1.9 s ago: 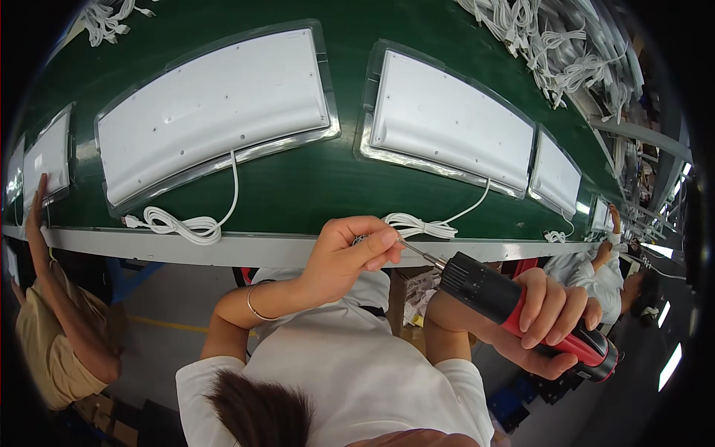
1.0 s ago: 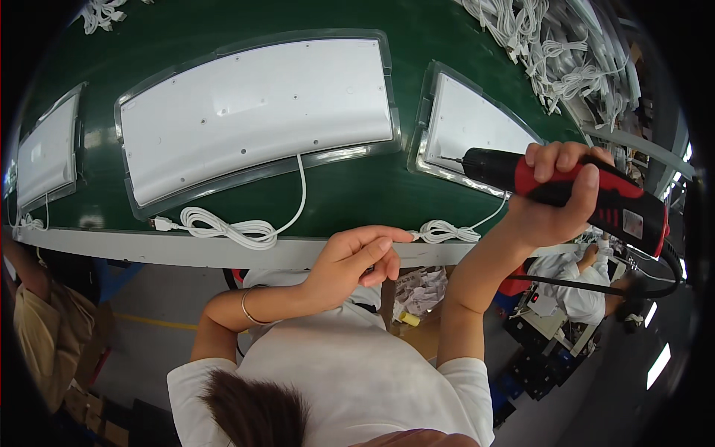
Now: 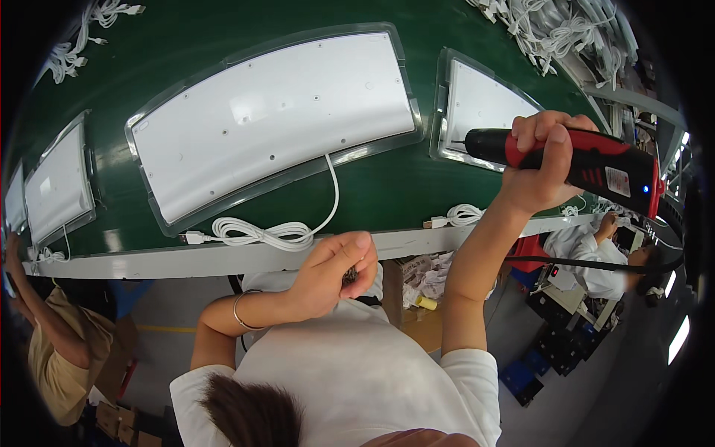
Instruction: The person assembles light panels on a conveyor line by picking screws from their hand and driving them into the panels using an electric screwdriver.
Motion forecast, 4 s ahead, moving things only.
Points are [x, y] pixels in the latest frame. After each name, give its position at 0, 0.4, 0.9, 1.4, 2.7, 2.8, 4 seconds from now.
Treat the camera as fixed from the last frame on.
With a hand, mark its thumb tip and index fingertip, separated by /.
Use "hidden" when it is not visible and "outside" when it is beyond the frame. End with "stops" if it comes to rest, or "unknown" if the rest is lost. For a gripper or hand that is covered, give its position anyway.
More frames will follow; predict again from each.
red and black electric screwdriver: [564, 159] [554, 275] [472, 337] [366, 364] [342, 321] [376, 311] [476, 367]
handful of small metal screws: [350, 275] [300, 248] [272, 249] [253, 287] [281, 262] [283, 260] [276, 284]
left hand: [363, 247]/[366, 268] [324, 241]/[326, 256] [296, 242]/[305, 246] [258, 262]/[278, 248] [294, 259]/[312, 247] [299, 259]/[316, 245] [308, 272]/[330, 277]
right hand: [559, 127]/[569, 117] [603, 326]/[629, 284] [531, 421]/[586, 370] outside/[518, 442] [341, 317]/[361, 269] [370, 308]/[407, 261] [535, 437]/[582, 396]

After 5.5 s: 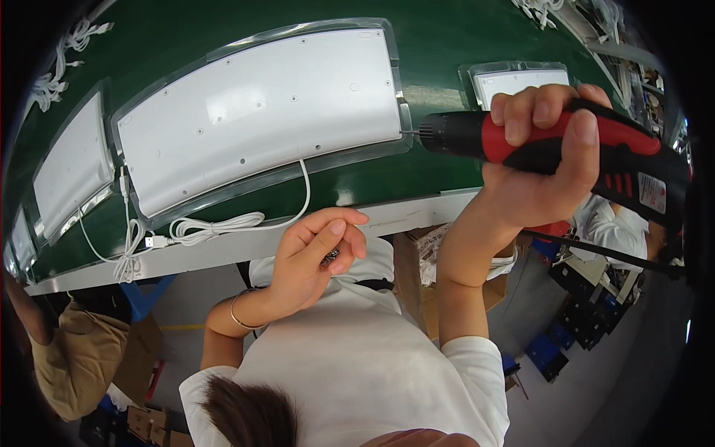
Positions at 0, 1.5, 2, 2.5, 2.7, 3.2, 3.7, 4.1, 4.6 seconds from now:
red and black electric screwdriver: [559, 145] [576, 266] [545, 282] [469, 271] [424, 290] [435, 219] [489, 244] [538, 324] [539, 298]
handful of small metal screws: [330, 257] hidden [351, 245] [322, 254] [325, 251] [330, 244] [360, 260] [354, 274] [351, 245]
left hand: [338, 226]/[364, 220] [392, 202]/[406, 203] [361, 212]/[386, 203] [348, 250]/[377, 230] [333, 249]/[358, 230] [356, 244]/[375, 224] [383, 251]/[392, 261] [383, 264]/[404, 260] [387, 235]/[410, 228]
right hand: [585, 132]/[589, 86] [629, 324]/[658, 268] [614, 367]/[665, 285] [495, 311]/[615, 98] [408, 350]/[588, 131] [416, 239]/[467, 180] [484, 234]/[509, 212] [579, 376]/[610, 343] [588, 355]/[622, 307]

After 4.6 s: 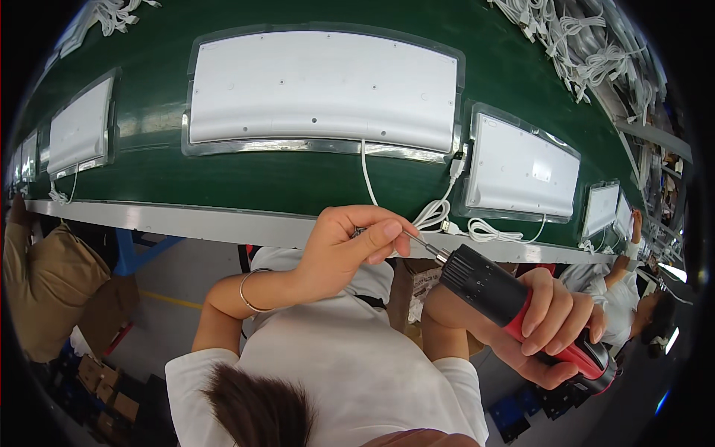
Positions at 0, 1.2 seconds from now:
red and black electric screwdriver: [523, 315] [627, 163]
handful of small metal screws: [359, 232] [419, 205]
left hand: [394, 231]/[415, 231] [425, 173]/[437, 179]
right hand: [566, 376]/[604, 330] [604, 138]/[616, 134]

